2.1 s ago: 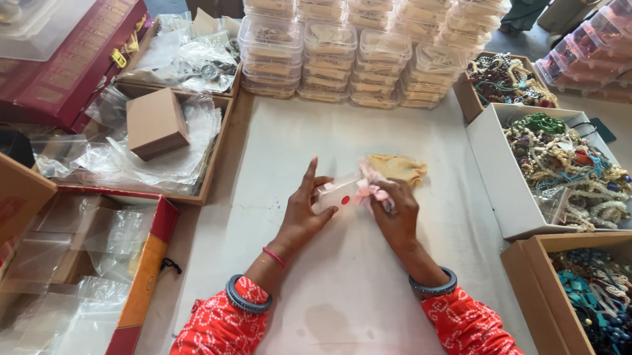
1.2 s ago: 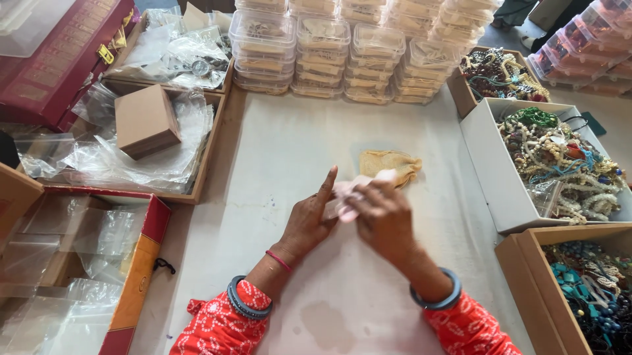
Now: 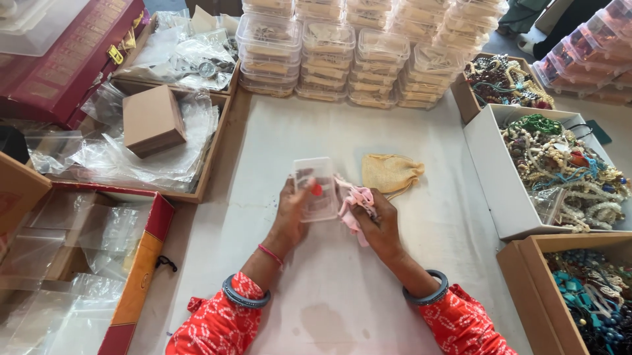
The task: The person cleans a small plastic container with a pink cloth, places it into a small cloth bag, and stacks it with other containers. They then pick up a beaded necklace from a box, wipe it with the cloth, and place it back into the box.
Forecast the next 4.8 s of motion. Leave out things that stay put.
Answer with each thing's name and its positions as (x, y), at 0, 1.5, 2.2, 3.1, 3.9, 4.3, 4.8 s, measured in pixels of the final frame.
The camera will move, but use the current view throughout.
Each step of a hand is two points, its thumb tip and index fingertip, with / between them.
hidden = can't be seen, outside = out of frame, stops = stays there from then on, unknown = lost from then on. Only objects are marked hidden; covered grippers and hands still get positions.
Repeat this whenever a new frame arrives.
small clear plastic container with red sticker: (316, 189) (317, 180) (332, 193) (334, 193) (336, 200) (324, 191) (326, 188)
pink cloth: (354, 205) (339, 233) (445, 258) (445, 258) (445, 258) (438, 259) (440, 266)
left hand: (317, 185)/(319, 173) (307, 182)/(285, 173) (323, 188)/(305, 171) (333, 200)/(308, 174) (318, 183)/(330, 183) (305, 173)/(319, 173) (307, 174)/(317, 167)
right hand: (355, 204)/(354, 195) (339, 226)/(339, 212) (351, 209)/(352, 189) (359, 198)/(361, 190) (386, 191)/(388, 169) (428, 228)/(416, 201) (427, 293)/(445, 249)

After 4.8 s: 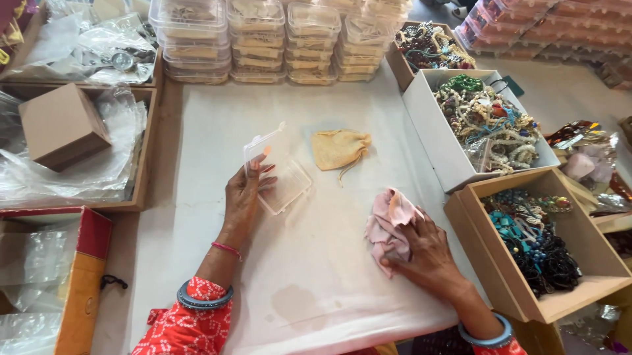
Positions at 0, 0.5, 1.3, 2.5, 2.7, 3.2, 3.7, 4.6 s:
small clear plastic container with red sticker: (278, 175) (283, 173) (279, 176) (283, 196) (285, 191) (285, 182) (285, 193) (277, 175)
pink cloth: (391, 227) (316, 184) (285, 183) (288, 166) (278, 172) (297, 171) (290, 166) (295, 183)
left hand: (255, 162)/(265, 155) (265, 169)/(271, 159) (268, 174)/(280, 164) (269, 180)/(284, 169) (272, 185)/(284, 178) (279, 180)/(276, 152) (268, 180)/(287, 174) (271, 177)/(266, 148)
right hand: (387, 256)/(398, 213) (327, 192)/(322, 166) (292, 200)/(289, 180) (295, 185)/(293, 163) (290, 193)/(286, 178) (299, 187)/(292, 174) (302, 184)/(297, 163) (308, 199)/(297, 179)

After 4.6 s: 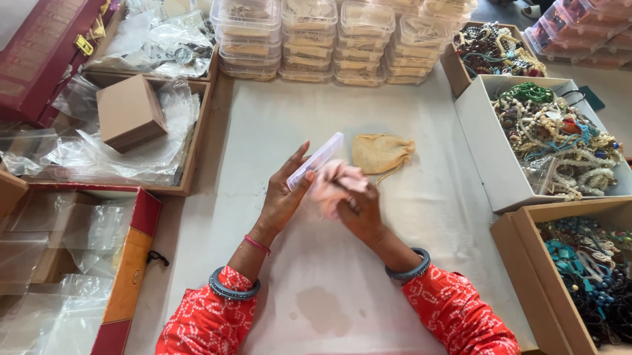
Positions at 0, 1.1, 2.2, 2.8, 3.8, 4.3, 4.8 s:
small clear plastic container with red sticker: (316, 173) (320, 175) (335, 181) (278, 162) (310, 182) (322, 194) (294, 174)
pink cloth: (337, 185) (328, 198) hidden (366, 163) (360, 181) (340, 195) (345, 175)
left hand: (311, 174)/(307, 144) (318, 177)/(322, 154) (327, 198)/(333, 162) (248, 155)/(269, 138) (289, 160)/(312, 154) (317, 181)/(325, 169) (284, 158)/(291, 159)
right hand: (344, 199)/(336, 178) (324, 203)/(324, 191) (326, 208)/(324, 189) (358, 179)/(359, 154) (350, 176)/(335, 166) (318, 209)/(311, 201) (343, 177)/(341, 163)

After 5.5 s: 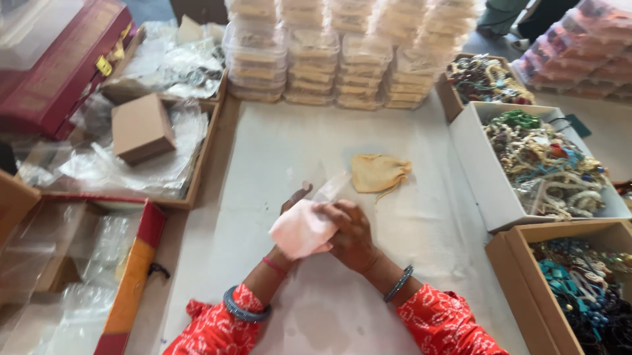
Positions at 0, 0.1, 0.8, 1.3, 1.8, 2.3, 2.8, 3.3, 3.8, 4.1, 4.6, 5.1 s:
small clear plastic container with red sticker: (324, 197) (320, 195) (309, 182) (307, 177) stops
pink cloth: (302, 230) (300, 236) (453, 233) stops
small tan drawstring cloth bag: (379, 173) (379, 173) (379, 173) (383, 163) (373, 194) (349, 181) (350, 181) (353, 193) (346, 187) (335, 176) (302, 176) (296, 189)
left hand: (303, 193)/(307, 182) (305, 194)/(309, 184) (296, 167)/(268, 139) (301, 164)/(282, 138) (347, 183)/(360, 179) (336, 176)/(338, 173) (334, 175)/(339, 171) (336, 189)/(345, 176) (334, 182)/(340, 171) (334, 181)/(327, 151) (275, 180)/(274, 160) (303, 214)/(294, 183)
right hand: (314, 235)/(317, 218) (312, 240)/(312, 225) (431, 206)/(438, 189) (395, 168)/(406, 157) (381, 196)/(376, 171) (373, 181)/(375, 170) (362, 180)/(373, 165) (364, 192)/(363, 179) (367, 187)/(356, 181) (354, 179)/(350, 157) (319, 174)/(316, 160) (313, 190)/(309, 176)

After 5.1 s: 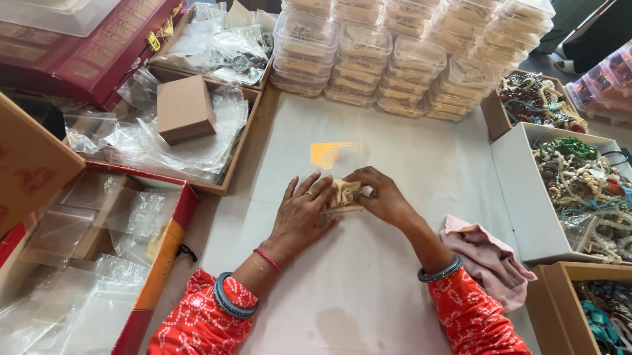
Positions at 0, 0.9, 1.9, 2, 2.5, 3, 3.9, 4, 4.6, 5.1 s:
small clear plastic container with red sticker: (338, 184) (338, 184) (341, 184) (339, 183) (361, 184) stops
small tan drawstring cloth bag: (343, 195) (347, 196) (340, 195) (343, 194) (363, 191) (358, 187) stops
left hand: (337, 218)/(333, 186) (337, 213)/(336, 192) (329, 206)/(337, 190) (331, 211)/(344, 198) (340, 204)/(357, 196) (329, 189)/(336, 178) (338, 201)/(340, 185) (339, 202)/(341, 187) (342, 203)/(343, 189) (339, 201)/(339, 185)
right hand: (350, 195)/(347, 181) (364, 191)/(360, 181) (348, 204)/(350, 197) (348, 204)/(349, 198) (397, 170)/(396, 156) (374, 196)/(378, 183) (369, 201)/(373, 182) (368, 207)/(372, 184) (367, 215)/(372, 189) (366, 213)/(371, 188)

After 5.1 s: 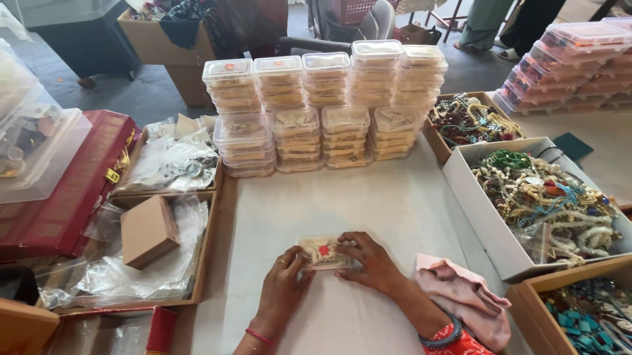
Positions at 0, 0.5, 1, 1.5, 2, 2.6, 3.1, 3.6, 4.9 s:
small clear plastic container with red sticker: (324, 253) (324, 255) (322, 254) (325, 250) (393, 154) (402, 110) stops
small tan drawstring cloth bag: (324, 254) (324, 256) (322, 255) (325, 251) (393, 155) (403, 111) stops
right hand: (339, 277)/(336, 250) (337, 275)/(335, 246) (339, 257)/(346, 246) (346, 251)/(348, 239) (423, 160)/(421, 154) (427, 104)/(427, 106) (426, 107)/(436, 106) (388, 121)/(425, 99) (419, 115)/(415, 120)

